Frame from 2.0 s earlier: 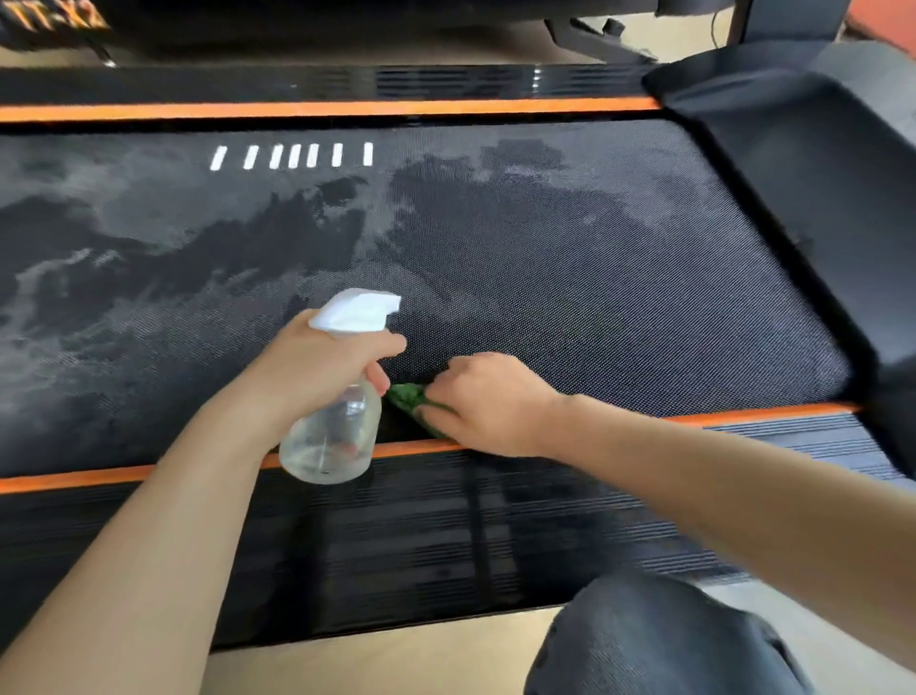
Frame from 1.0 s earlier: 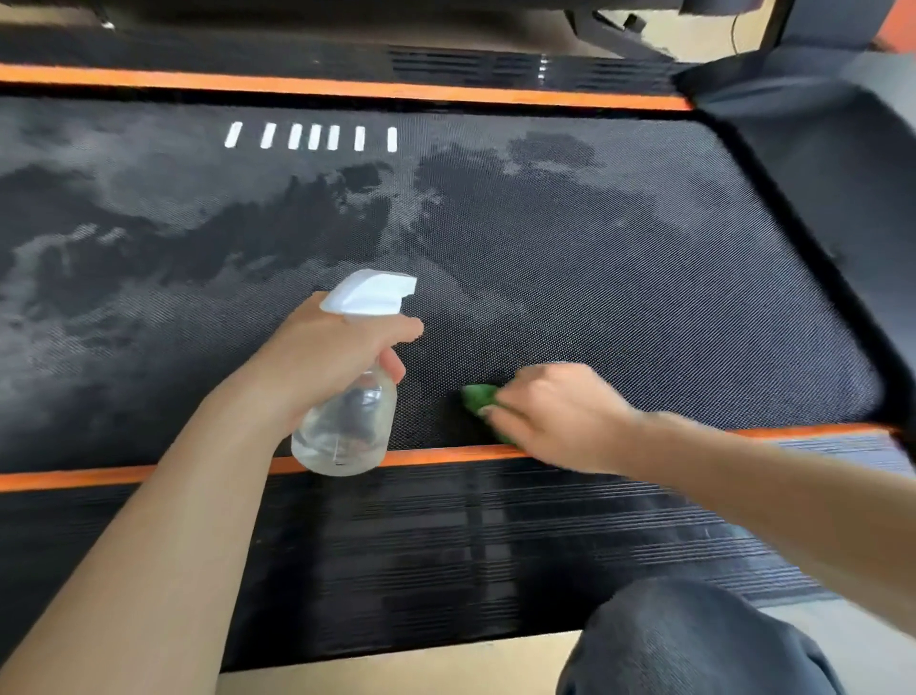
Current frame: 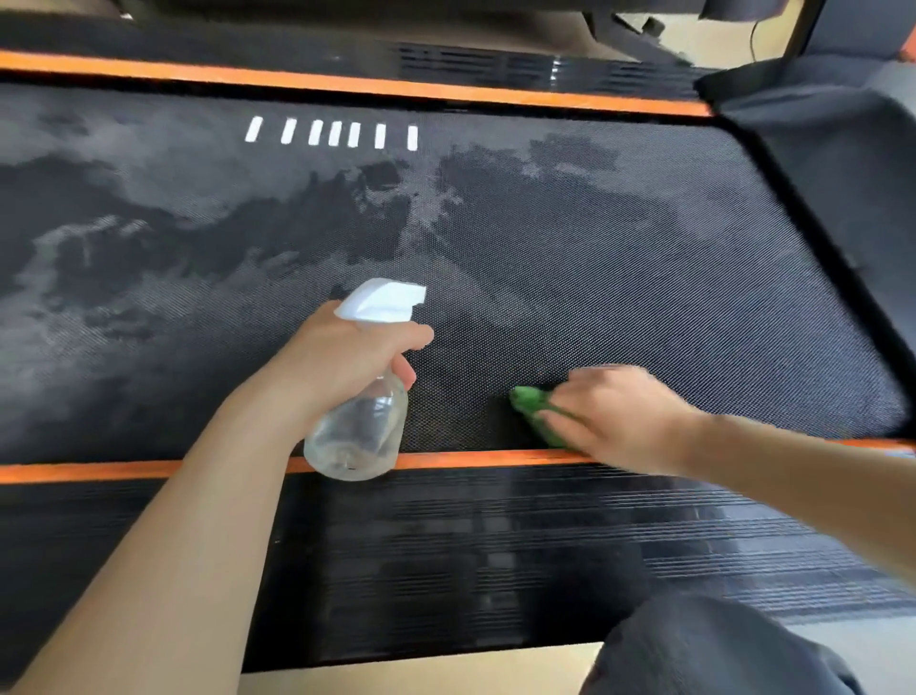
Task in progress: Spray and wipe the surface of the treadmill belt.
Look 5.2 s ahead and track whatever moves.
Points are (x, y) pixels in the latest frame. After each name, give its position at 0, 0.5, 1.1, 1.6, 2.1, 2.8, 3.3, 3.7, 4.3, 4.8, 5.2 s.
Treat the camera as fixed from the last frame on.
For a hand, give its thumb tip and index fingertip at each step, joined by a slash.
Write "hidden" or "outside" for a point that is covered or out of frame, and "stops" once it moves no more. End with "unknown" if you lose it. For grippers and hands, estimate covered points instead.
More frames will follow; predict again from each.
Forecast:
clear spray bottle with white nozzle: (366, 398) (344, 400) (353, 395) (369, 393) (376, 393) (375, 384) (391, 379) (391, 379) (375, 369) (393, 377) (362, 354)
green cloth: (534, 404) (452, 405) (424, 405) (449, 375) (537, 324) (461, 374) (490, 319) (504, 250) (501, 361) (500, 359) (479, 231)
left hand: (431, 328)/(420, 344) (407, 326)/(395, 346) (415, 322)/(404, 342) (430, 324)/(416, 354) (437, 323)/(424, 343) (439, 313)/(430, 321) (451, 313)/(445, 319) (450, 312)/(441, 323) (424, 300)/(402, 310) (445, 311)/(435, 336) (404, 278)/(391, 287)
right hand: (539, 408)/(570, 421) (460, 413)/(496, 427) (429, 415)/(467, 427) (460, 374)/(489, 390) (535, 321)/(561, 338) (470, 376)/(503, 394) (497, 318)/(525, 343) (504, 242)/(527, 269) (506, 368)/(536, 387) (505, 367)/(536, 387) (475, 222)/(497, 251)

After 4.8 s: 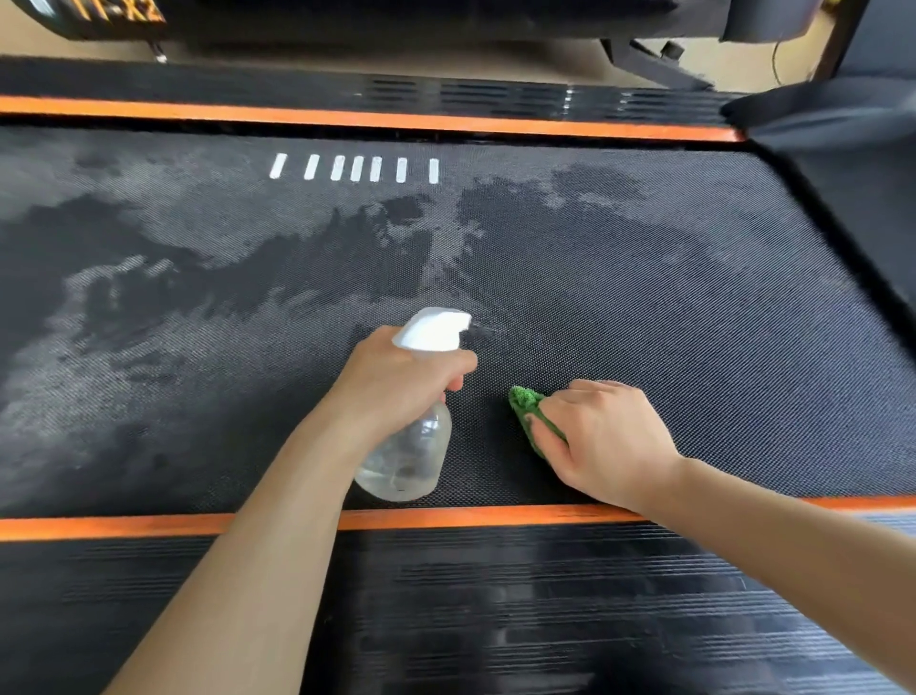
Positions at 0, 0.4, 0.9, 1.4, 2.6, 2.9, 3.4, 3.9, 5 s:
clear spray bottle with white nozzle: (415, 427) (383, 402) (354, 412) (355, 411) (334, 410) (332, 411) (326, 415) (322, 416) (309, 448)
green cloth: (527, 404) (503, 267) (450, 367) (429, 391) (391, 409) (423, 259) (414, 275) (397, 338) (382, 464)
left hand: (470, 357)/(459, 382) (427, 324)/(413, 332) (399, 333)/(390, 345) (400, 334)/(388, 345) (370, 331)/(369, 348) (364, 329)/(363, 343) (360, 334)/(358, 348) (360, 337)/(361, 355) (380, 380)/(373, 393)
right hand: (533, 413)/(565, 434) (498, 258)/(521, 287) (452, 359)/(489, 369) (434, 407)/(473, 416) (398, 427)/(438, 438) (427, 250)/(445, 277) (411, 267)/(442, 295) (392, 326)/(434, 344) (387, 473)/(434, 482)

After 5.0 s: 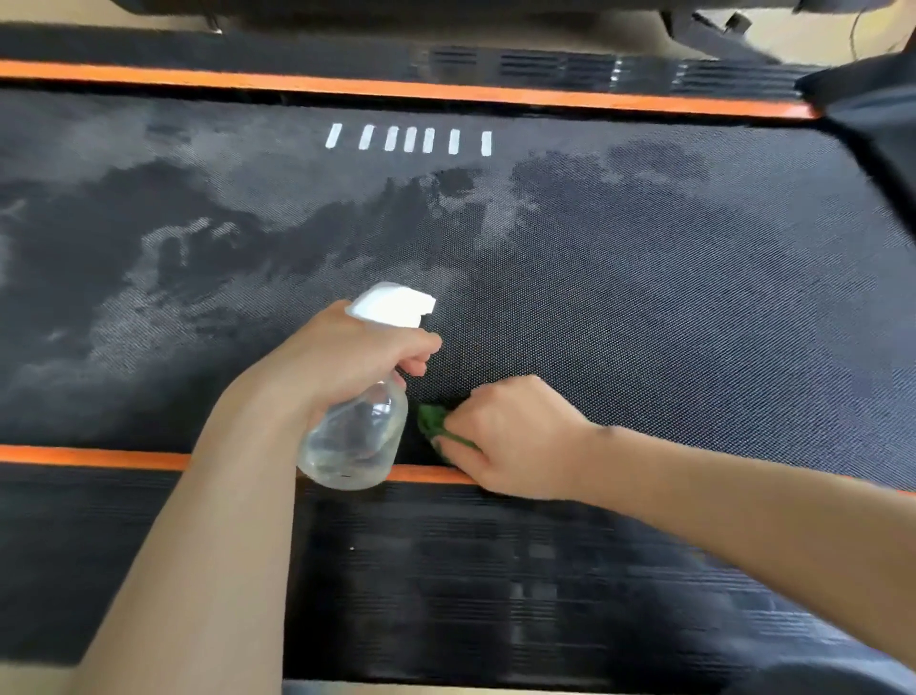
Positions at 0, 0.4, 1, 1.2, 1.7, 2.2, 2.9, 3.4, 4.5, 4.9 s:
clear spray bottle with white nozzle: (368, 401) (373, 452) (311, 507) (314, 507) (281, 497) (259, 448) (259, 437) (250, 430) (271, 419) (250, 415)
green cloth: (434, 423) (543, 427) (617, 429) (613, 427) (581, 430) (437, 430) (381, 424) (312, 415) (409, 431) (358, 408)
left hand: (437, 341)/(429, 354) (464, 400)/(447, 417) (409, 473)/(382, 492) (416, 479)/(368, 498) (406, 448)/(374, 458) (354, 372)/(332, 408) (342, 359)/(318, 400) (327, 354)/(306, 394) (325, 338)/(327, 353) (315, 337)/(300, 364)
right hand: (439, 431)/(483, 445) (545, 434)/(577, 447) (627, 432)/(658, 446) (625, 430)/(660, 446) (586, 436)/(617, 450) (438, 440)/(479, 450) (383, 433)/(425, 447) (299, 419)/(342, 441) (398, 436)/(441, 446) (364, 414)/(408, 409)

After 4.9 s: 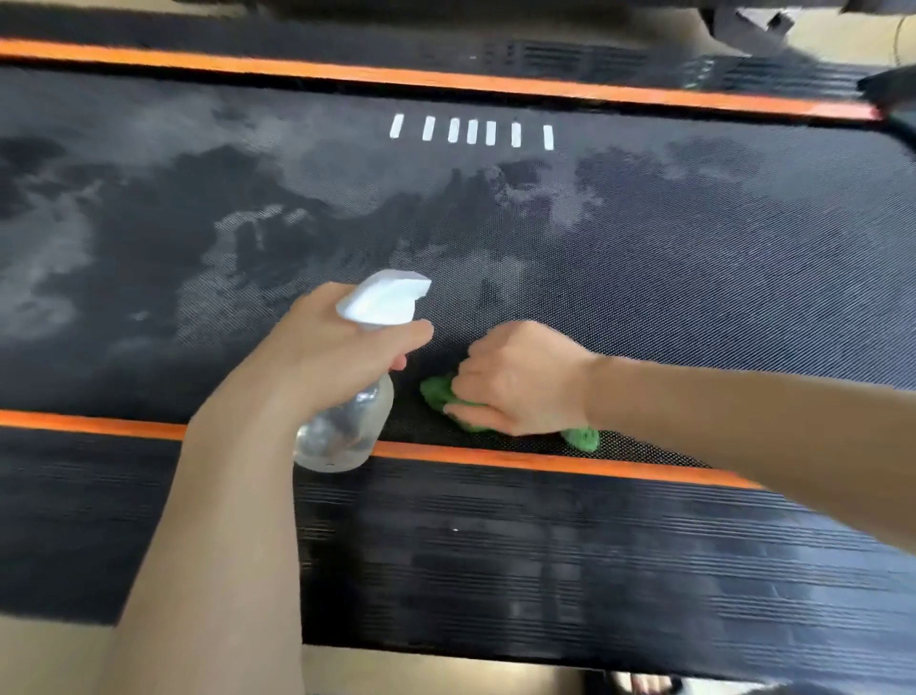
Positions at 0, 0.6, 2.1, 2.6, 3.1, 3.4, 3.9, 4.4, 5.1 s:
clear spray bottle with white nozzle: (361, 396) (404, 388) (383, 383) (382, 385) (370, 380) (337, 379) (334, 383) (335, 381) (327, 382)
green cloth: (444, 394) (479, 381) (484, 244) (509, 382) (477, 382) (440, 220) (434, 317) (442, 291) (436, 243)
left hand: (424, 321)/(406, 347) (464, 317)/(440, 350) (425, 303)/(401, 325) (419, 304)/(407, 339) (418, 306)/(397, 335) (378, 299)/(368, 324) (374, 301)/(368, 328) (373, 301)/(366, 326) (361, 299)/(355, 330)
right hand: (452, 400)/(492, 396) (485, 384)/(523, 389) (478, 239)/(503, 267) (510, 390)/(547, 402) (476, 385)/(513, 390) (446, 206)/(460, 229) (424, 282)/(464, 301) (437, 270)/(481, 289) (430, 224)/(463, 254)

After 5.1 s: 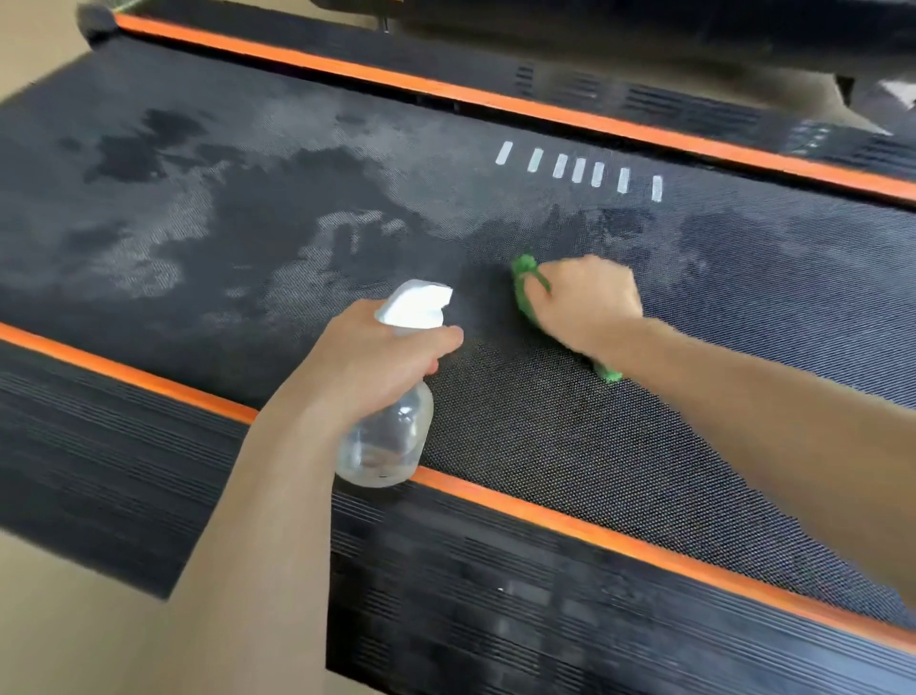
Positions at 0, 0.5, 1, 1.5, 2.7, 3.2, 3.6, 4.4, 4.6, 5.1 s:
clear spray bottle with white nozzle: (398, 403) (387, 404) (384, 406) (352, 411) (349, 417) (348, 419) (325, 407) (299, 405) (296, 409) (294, 414)
green cloth: (527, 281) (516, 266) (483, 374) (434, 417) (450, 436) (579, 368) (562, 361) (429, 417) (470, 350) (456, 465)
left hand: (449, 327)/(435, 355) (443, 327)/(431, 351) (442, 326)/(429, 344) (408, 329)/(392, 357) (406, 338)/(381, 358) (402, 340)/(382, 368) (368, 317)/(358, 349) (335, 312)/(322, 333) (335, 319)/(322, 346) (334, 321)/(319, 345)
right hand: (525, 261)/(552, 296) (511, 258)/(535, 294) (490, 359)/(526, 372) (444, 415)/(484, 425) (464, 435)/(505, 450) (578, 299)/(594, 341) (541, 379)/(552, 333) (403, 420)/(427, 418) (410, 282)/(431, 288) (388, 401)/(423, 412)

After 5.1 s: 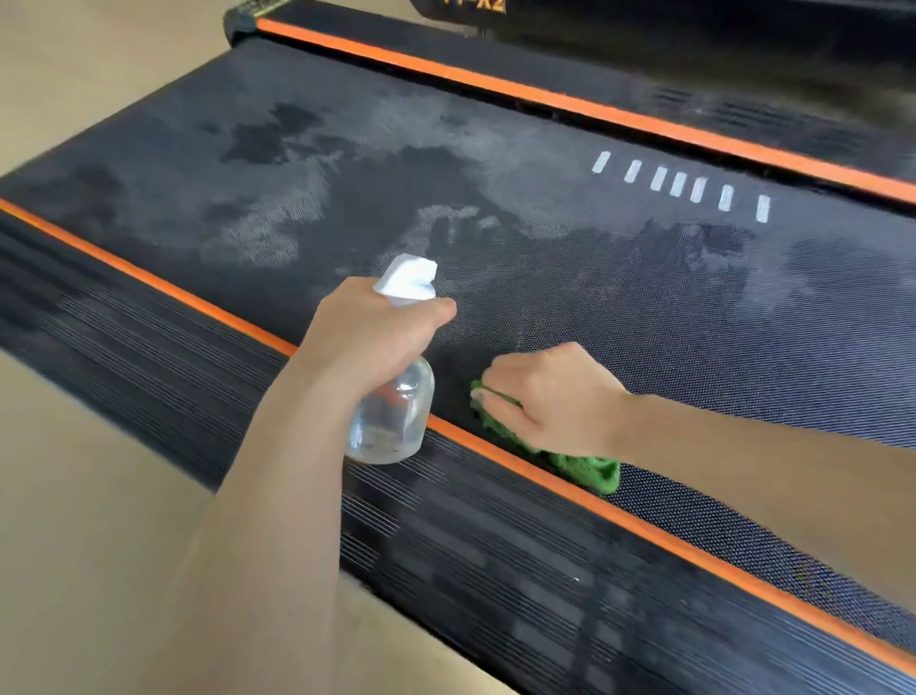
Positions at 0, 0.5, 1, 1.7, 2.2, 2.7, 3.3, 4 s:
clear spray bottle with white nozzle: (398, 381) (364, 382) (331, 381) (314, 367) (345, 370) (372, 384) (319, 420) (373, 406)
green cloth: (538, 454) (502, 450) (427, 399) (390, 374) (439, 362) (531, 454) (493, 432) (553, 379)
left hand: (446, 300)/(426, 322) (416, 295)/(397, 315) (378, 290)/(369, 313) (356, 275)/(349, 303) (390, 281)/(382, 303) (424, 295)/(411, 315) (368, 309)/(359, 328) (398, 311)/(389, 348)
right hand: (480, 383)/(509, 400) (479, 408)/(510, 430) (385, 325)/(415, 356) (385, 355)/(416, 377) (418, 292)/(438, 324) (503, 390)/(551, 417) (502, 420)/(530, 449) (559, 374)/(585, 370)

